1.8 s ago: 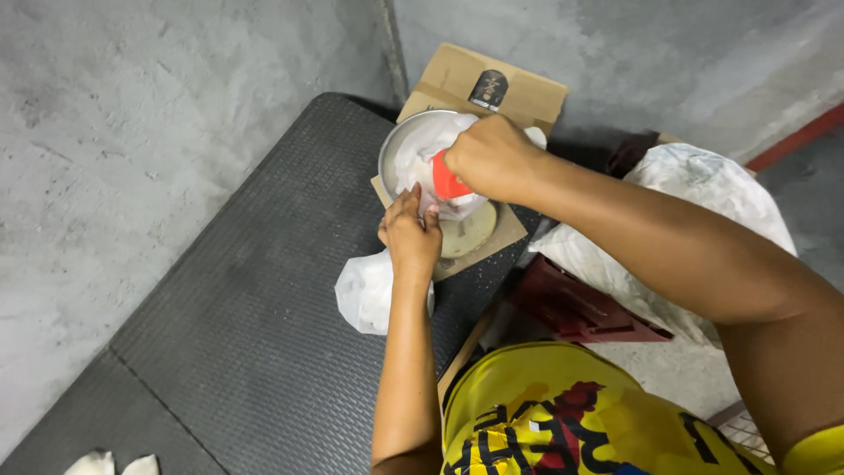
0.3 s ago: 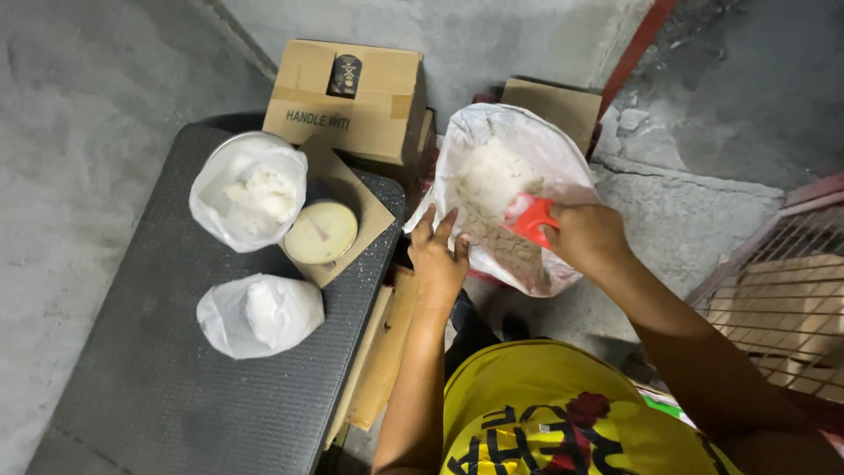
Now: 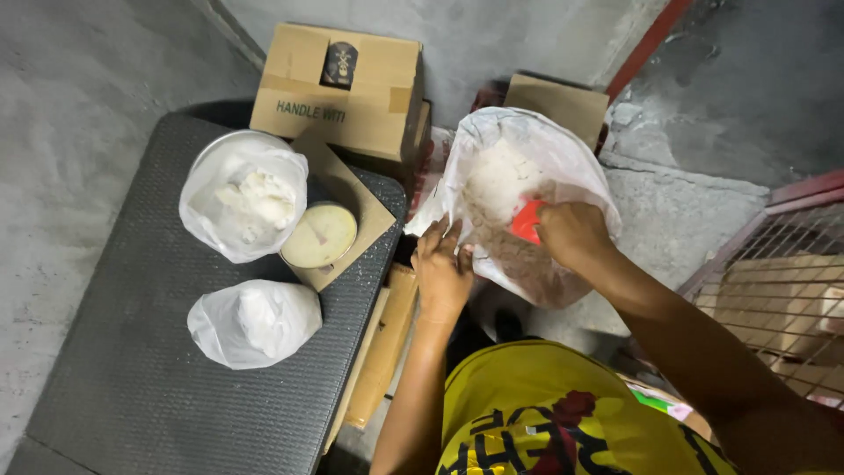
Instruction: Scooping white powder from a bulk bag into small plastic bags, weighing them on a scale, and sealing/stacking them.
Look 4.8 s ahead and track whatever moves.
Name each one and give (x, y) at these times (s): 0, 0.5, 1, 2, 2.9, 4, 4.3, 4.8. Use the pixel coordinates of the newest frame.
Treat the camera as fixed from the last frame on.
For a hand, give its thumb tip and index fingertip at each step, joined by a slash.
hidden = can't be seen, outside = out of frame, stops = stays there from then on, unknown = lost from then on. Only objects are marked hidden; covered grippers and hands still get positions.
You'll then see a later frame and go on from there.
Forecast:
red plastic scoop: (529, 222) (517, 215) (529, 231) (136, 236) (480, 245) (404, 278) stops
small plastic bag of white powder: (245, 199) (245, 199) (245, 199) (210, 204) (194, 226) (180, 216) (174, 206) (130, 235)
left hand: (468, 250)/(458, 223) (468, 251)/(461, 226) (461, 243)/(450, 210) (249, 250)/(207, 227) (432, 298)/(411, 264) (246, 250)/(198, 229) (193, 250)/(159, 233) (140, 231)/(63, 204)
right hand: (537, 233)/(548, 226) (530, 232)/(544, 223) (554, 239)/(568, 227) (227, 205)/(244, 189) (515, 229)/(523, 226) (262, 187)/(255, 161) (227, 140)/(243, 133) (150, 195)/(152, 190)

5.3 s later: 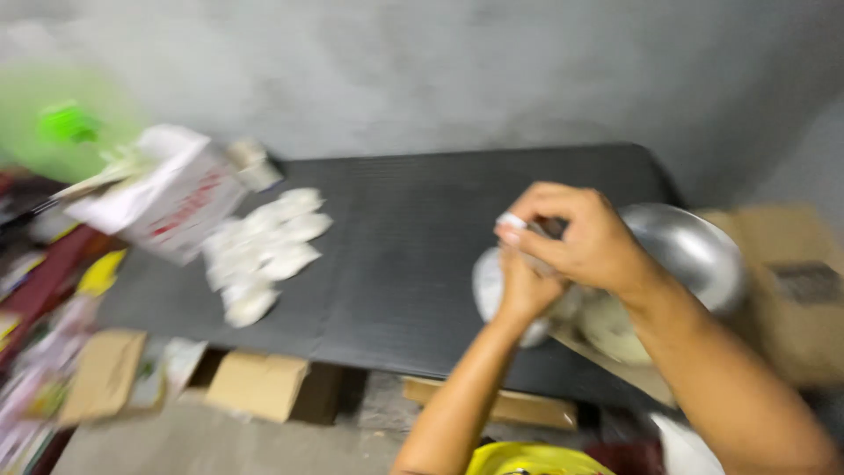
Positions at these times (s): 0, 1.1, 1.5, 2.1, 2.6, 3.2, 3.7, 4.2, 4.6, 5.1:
small plastic bag of white powder: (543, 270) (382, 303) (394, 313) (382, 323) (380, 314) (410, 277) (436, 282) (407, 312) (388, 297) (402, 290)
left hand: (577, 264)/(556, 233) (397, 283)/(402, 288) (403, 290)/(403, 292) (392, 300)/(400, 307) (380, 291)/(386, 296) (417, 259)/(414, 254) (410, 259)/(411, 255) (398, 287)/(398, 281) (386, 281)/(387, 281) (390, 277)/(391, 276)
right hand: (508, 237)/(508, 231) (413, 264)/(418, 278) (417, 295)/(422, 293) (380, 278)/(383, 292) (402, 302)/(400, 296) (442, 258)/(445, 269) (430, 252)/(420, 254) (407, 284)/(406, 295) (397, 292)/(394, 282) (407, 276)/(406, 274)

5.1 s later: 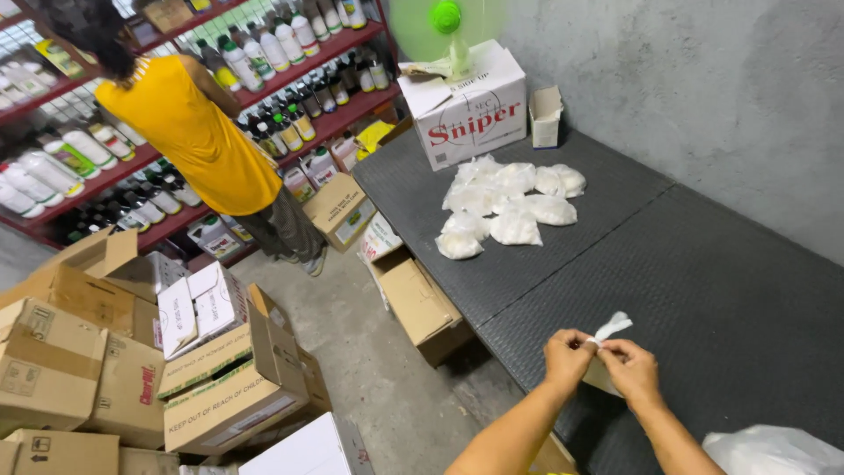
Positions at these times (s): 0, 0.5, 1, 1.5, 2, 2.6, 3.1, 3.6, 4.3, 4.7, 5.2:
small plastic bag of white powder: (600, 372) (580, 394) (573, 384) (565, 386) (557, 376) (557, 373) (549, 374) (553, 380) (518, 292) (508, 270) (486, 256)
left hand: (590, 342)/(590, 341) (585, 372)/(578, 374) (569, 360)/(568, 365) (556, 368)/(557, 369) (548, 358)/(548, 361) (549, 369)/(542, 363) (538, 401)/(525, 365) (555, 403)/(555, 376) (511, 298)/(511, 286) (503, 306)/(506, 288) (508, 300)/(495, 275)
right hand: (602, 349)/(602, 345) (590, 376)/(589, 373) (576, 371)/(582, 367) (566, 369)/(566, 370) (557, 357)/(558, 361) (578, 364)/(579, 361) (568, 384)/(578, 365) (559, 373)/(552, 356) (531, 288)/(530, 281) (521, 294)/(540, 260) (508, 270)/(508, 237)

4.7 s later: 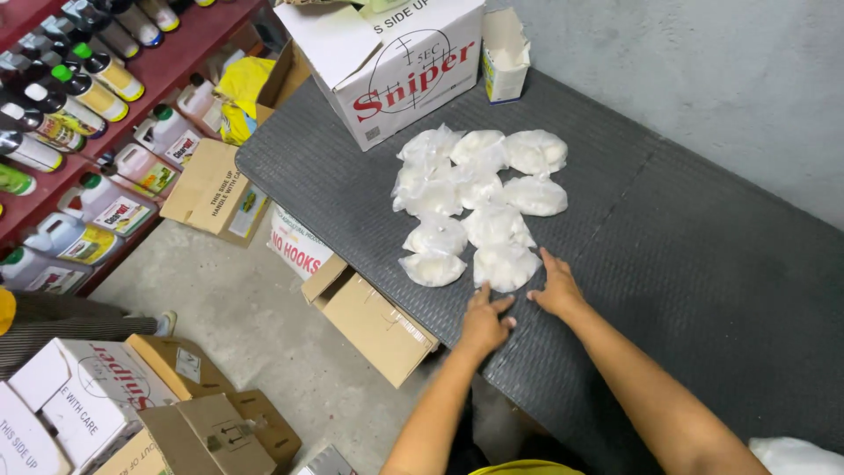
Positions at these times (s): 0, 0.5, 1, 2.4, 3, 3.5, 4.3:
small plastic bag of white powder: (505, 267) (476, 257) (448, 217) (464, 197) stops
left hand: (512, 320)/(511, 295) (516, 310)/(493, 277) (479, 249)/(460, 233) (573, 414)/(556, 364) outside outside outside
right hand: (528, 295)/(543, 247) (505, 265)/(498, 224) (471, 228)/(471, 188) (581, 428)/(610, 374) outside outside outside

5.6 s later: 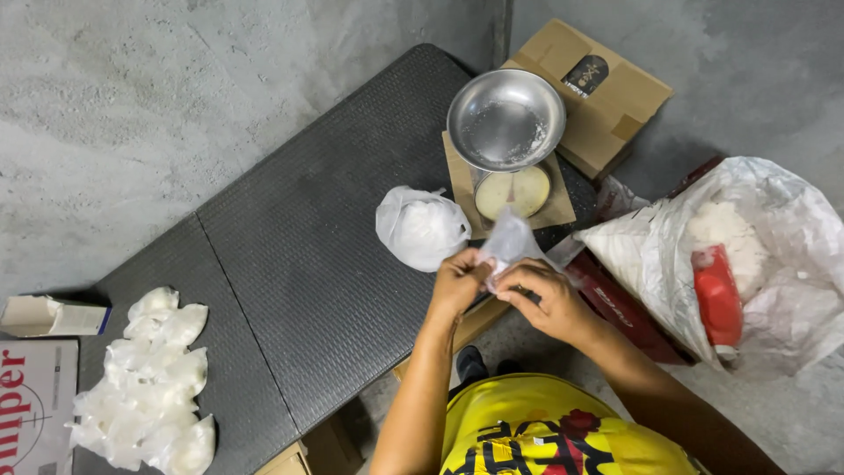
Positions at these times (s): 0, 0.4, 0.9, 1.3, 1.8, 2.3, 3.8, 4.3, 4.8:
empty translucent plastic bag: (510, 247) (500, 241) (504, 269) (517, 247) (503, 151) (494, 126) (483, 136) (487, 146) (506, 146)
left hand: (489, 262)/(496, 266) (473, 256)/(481, 258) (488, 283)/(487, 275) (470, 236)/(475, 229) (459, 145)/(463, 137) (448, 135)/(442, 103) (468, 133)/(475, 116) (475, 156)/(474, 128) (510, 160)/(510, 136)
right hand: (502, 294)/(503, 288) (518, 264)/(544, 224) (539, 250)/(521, 243) (543, 231)/(538, 223) (521, 142)/(534, 71) (539, 92)/(524, 71) (523, 121)/(509, 92) (530, 124)/(514, 108) (536, 144)/(530, 117)

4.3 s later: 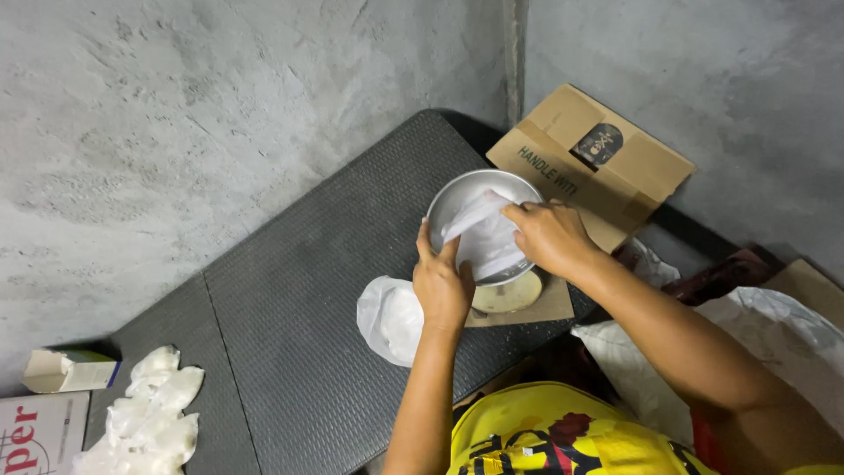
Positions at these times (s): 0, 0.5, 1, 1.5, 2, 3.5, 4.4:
red plastic scoop: (708, 442) (708, 442) (708, 442) (751, 465) (746, 462) (721, 409) (738, 451)
empty translucent plastic bag: (483, 235) (498, 245) stops
left hand: (459, 267)/(457, 238) (492, 287)/(489, 264) (512, 364)/(517, 336) (632, 421)/(646, 390) (672, 410)/(642, 400) (644, 400)/(622, 404) (646, 422)/(626, 418)
right hand: (522, 231)/(504, 211) (522, 267)/(514, 238) (518, 373)/(533, 336) (707, 465)/(724, 450) outside (726, 434)/(732, 420) (731, 472)/outside

